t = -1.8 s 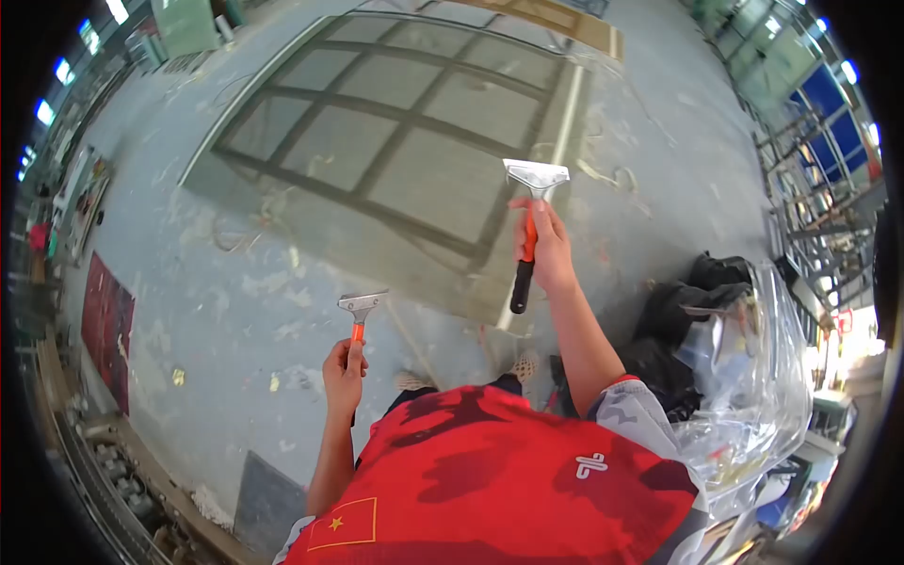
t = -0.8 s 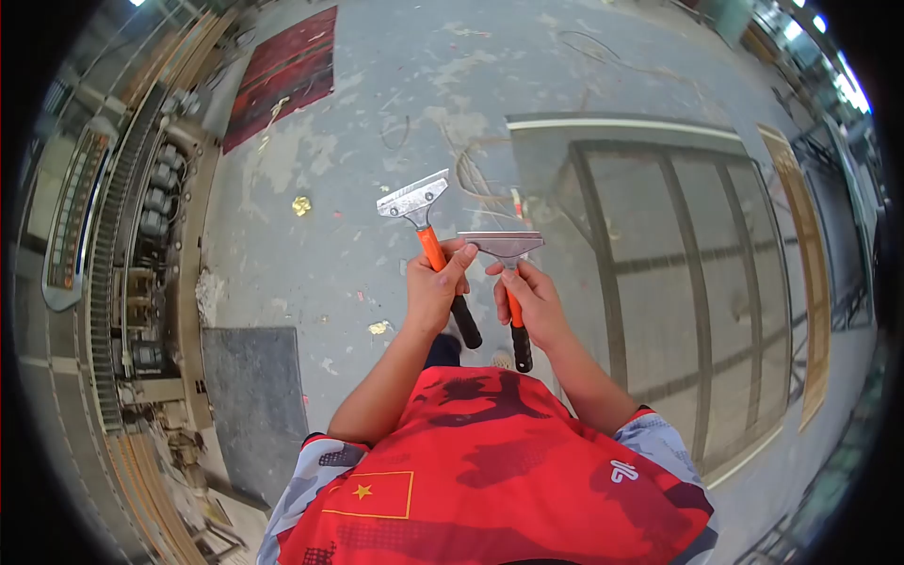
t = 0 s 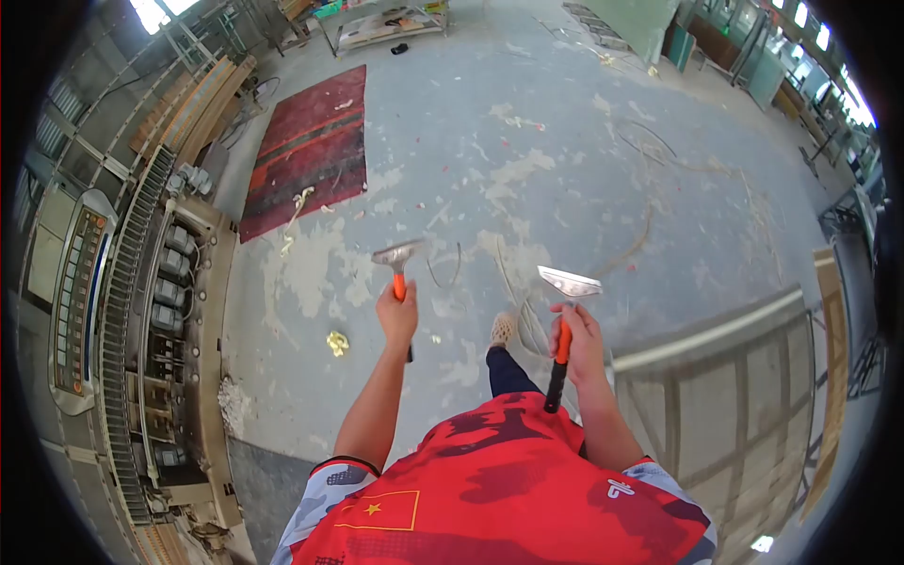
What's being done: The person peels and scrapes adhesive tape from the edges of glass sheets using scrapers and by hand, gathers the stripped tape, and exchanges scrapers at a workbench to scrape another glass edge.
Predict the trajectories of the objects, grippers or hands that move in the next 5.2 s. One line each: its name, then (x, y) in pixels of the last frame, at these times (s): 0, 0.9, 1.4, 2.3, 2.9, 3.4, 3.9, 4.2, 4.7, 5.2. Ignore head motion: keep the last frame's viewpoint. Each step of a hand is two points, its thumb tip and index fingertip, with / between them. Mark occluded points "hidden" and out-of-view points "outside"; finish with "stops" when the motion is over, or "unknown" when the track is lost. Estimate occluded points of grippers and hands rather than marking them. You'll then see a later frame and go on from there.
orange and black handled scraper: (400, 290) (340, 171) (360, 86) (371, 23) outside outside hidden hidden hidden hidden
orange and black handled scraper: (564, 336) (505, 147) (486, 90) (465, 22) outside (438, 12) (418, 30) (419, 33) (439, 39) (491, 67)
left hand: (410, 286)/(405, 297) (344, 164)/(342, 169) (361, 75)/(359, 76) (374, 9)/(374, 11) outside (435, 10)/(436, 11) (457, 8)/(458, 10) (462, 15)/(463, 16) (543, 31)/(544, 33) (587, 59)/(594, 67)
right hand: (568, 307)/(554, 310) (496, 146)/(501, 152) (477, 93)/(481, 96) (449, 34)/(451, 36) outside (427, 20)/(428, 22) (421, 29)/(417, 31) (426, 31)/(421, 33) (443, 39)/(439, 43) (500, 69)/(495, 72)

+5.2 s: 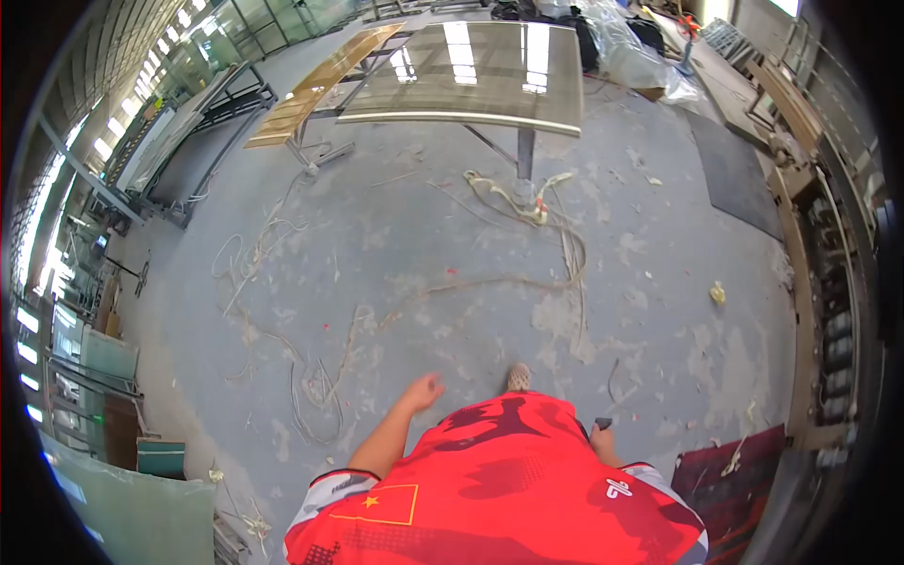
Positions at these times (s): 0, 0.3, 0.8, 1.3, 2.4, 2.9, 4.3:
orange and black handled scraper: (602, 435) (568, 275) (478, 164) (443, 115) (441, 104) (424, 119) (439, 117)
left hand: (440, 387)/(435, 375) (380, 407)/(376, 413) (359, 193)/(357, 196) (386, 109)/(385, 107) (413, 95)/(406, 90) (413, 97)/(407, 92) unknown
right hand: (594, 422)/(596, 429) (556, 251)/(566, 262) (474, 148)/(476, 163) (438, 106)/(442, 116) (439, 102)/(441, 107) (437, 114)/(432, 118) (439, 115)/(441, 112)

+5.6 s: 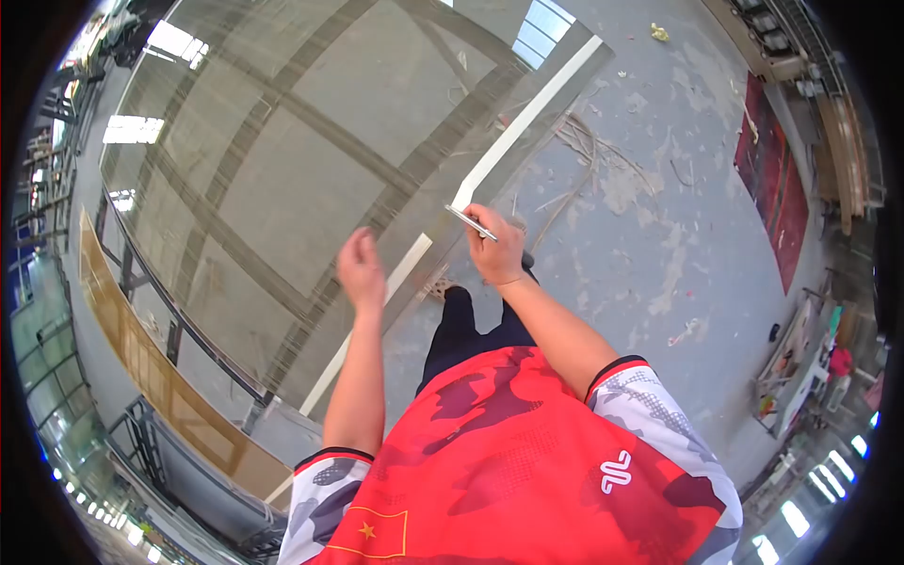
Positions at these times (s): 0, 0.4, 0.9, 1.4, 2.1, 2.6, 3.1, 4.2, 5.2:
orange and black handled scraper: (492, 239) (529, 235) (679, 288) (636, 326) (635, 313) (633, 312) (668, 215) (615, 54) (580, 84)
long strip of cream masking tape: (487, 162) (526, 133) (535, 134) (549, 138) (598, 136) (722, 129) (791, 29) outside (569, 63)
left hand: (366, 238)/(356, 231) (464, 173)/(480, 191) (476, 198)/(481, 203) (493, 191)/(500, 196) (529, 178)/(538, 186) (639, 160)/(630, 164) (728, 55)/(702, 70) unknown
right hand: (469, 221)/(471, 213) (502, 222)/(502, 212) (676, 265)/(677, 269) (634, 314)/(635, 320) (633, 301)/(633, 310) (631, 300)/(630, 307) (655, 192)/(663, 197) (594, 36)/(598, 43) (560, 80)/(567, 89)

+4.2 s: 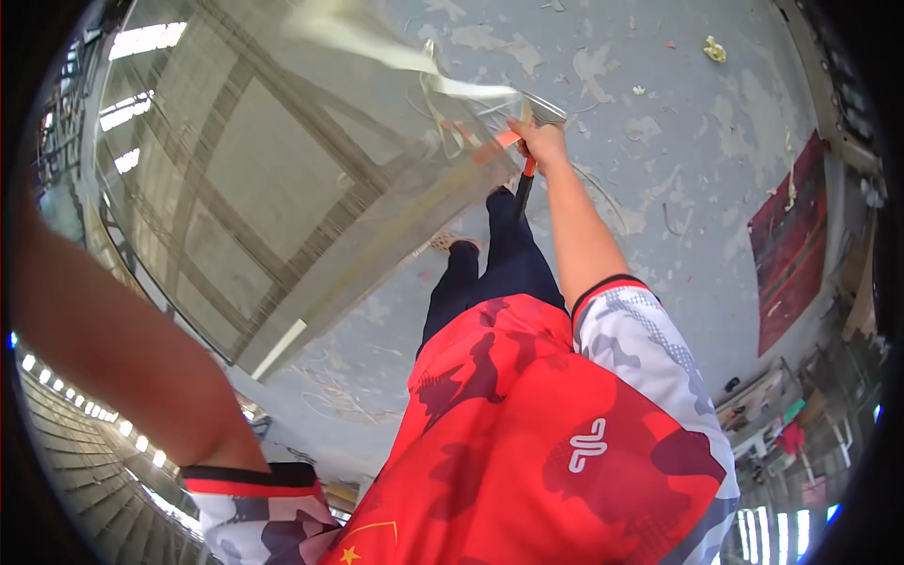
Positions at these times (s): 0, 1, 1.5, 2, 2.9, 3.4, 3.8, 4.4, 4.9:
orange and black handled scraper: (533, 153) (496, 163) (583, 173) (304, 147) (253, 246) (252, 247) stops
long strip of cream masking tape: (410, 59) (439, 200) (420, 228) (394, 258) (343, 280) (347, 268) (336, 285) (317, 304) (311, 312)
right hand: (506, 122)/(516, 129) (472, 154)/(481, 164) (574, 124)/(574, 140) (305, 155)/(301, 144) (253, 253)/(247, 251) stops

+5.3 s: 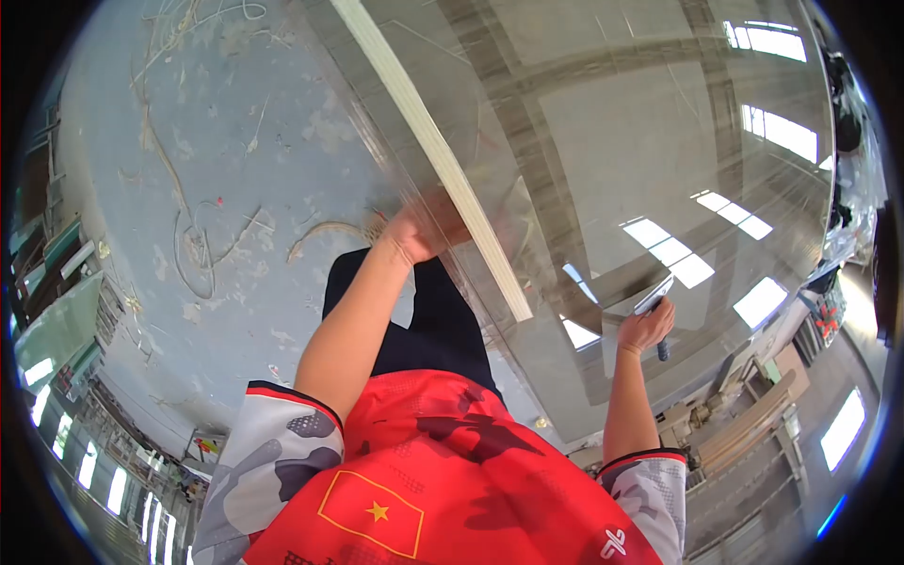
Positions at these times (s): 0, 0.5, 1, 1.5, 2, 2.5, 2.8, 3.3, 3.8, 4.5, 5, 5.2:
orange and black handled scraper: (658, 318) (621, 97) outside outside outside outside outside outside outside (638, 175) stops
long strip of cream masking tape: (441, 158) (435, 135) (387, 72) (378, 58) outside outside outside outside outside (354, 61) (377, 93) (476, 39)
left hand: (443, 186)/(468, 189) (389, 97)/(396, 98) (355, 68)/(380, 87) (345, 11)/(359, 15) outside outside outside outside outside outside outside outside
right hand: (652, 302)/(657, 298) (587, 65)/(593, 49) outside outside outside outside outside outside outside (604, 118)/(631, 94) (463, 261)/(469, 239) outside/(635, 486)

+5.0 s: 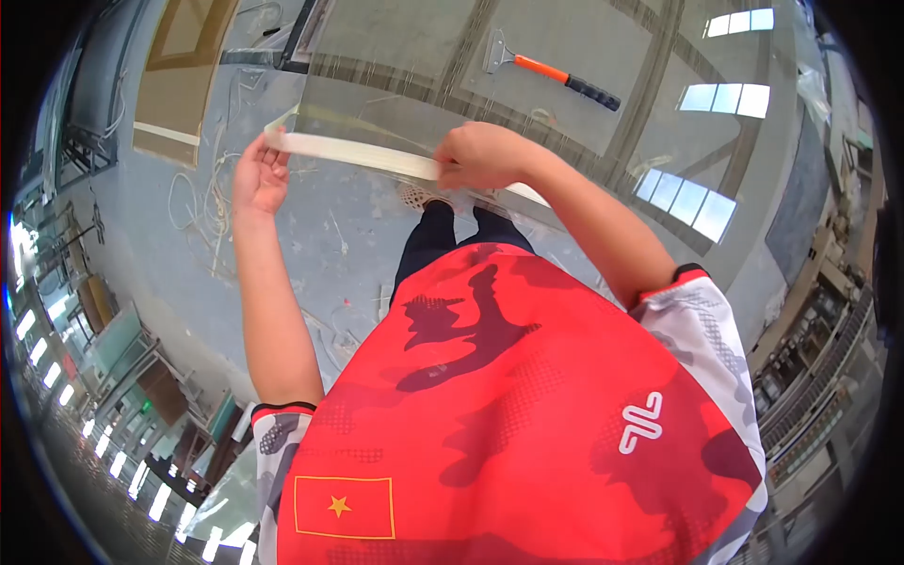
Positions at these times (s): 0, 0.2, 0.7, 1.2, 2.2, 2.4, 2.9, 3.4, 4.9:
orange and black handled scraper: (544, 69) (544, 69) (544, 69) (544, 69) (544, 69) (544, 69) (544, 69) (544, 69) (627, 115)
long strip of cream masking tape: (367, 155) (365, 119) (311, 196) (270, 230) (239, 195) (210, 245) (353, 161) (413, 295) (616, 432)
left hand: (260, 136)/(270, 129) (277, 121)/(289, 113) (243, 180)/(252, 175) (188, 224)/(198, 224) (209, 291)/(219, 282) (124, 280)/(120, 256) (263, 342)/(285, 319) (330, 303)/(358, 296) (646, 142)/(653, 126)
right hand: (440, 186)/(443, 178) (406, 176)/(431, 177) (385, 274)/(377, 249) (288, 258)/(281, 215) (65, 282)/(85, 288) (142, 283)/(146, 226) (128, 442)/(109, 356) (412, 389)/(478, 375) (556, 417)/(552, 410)

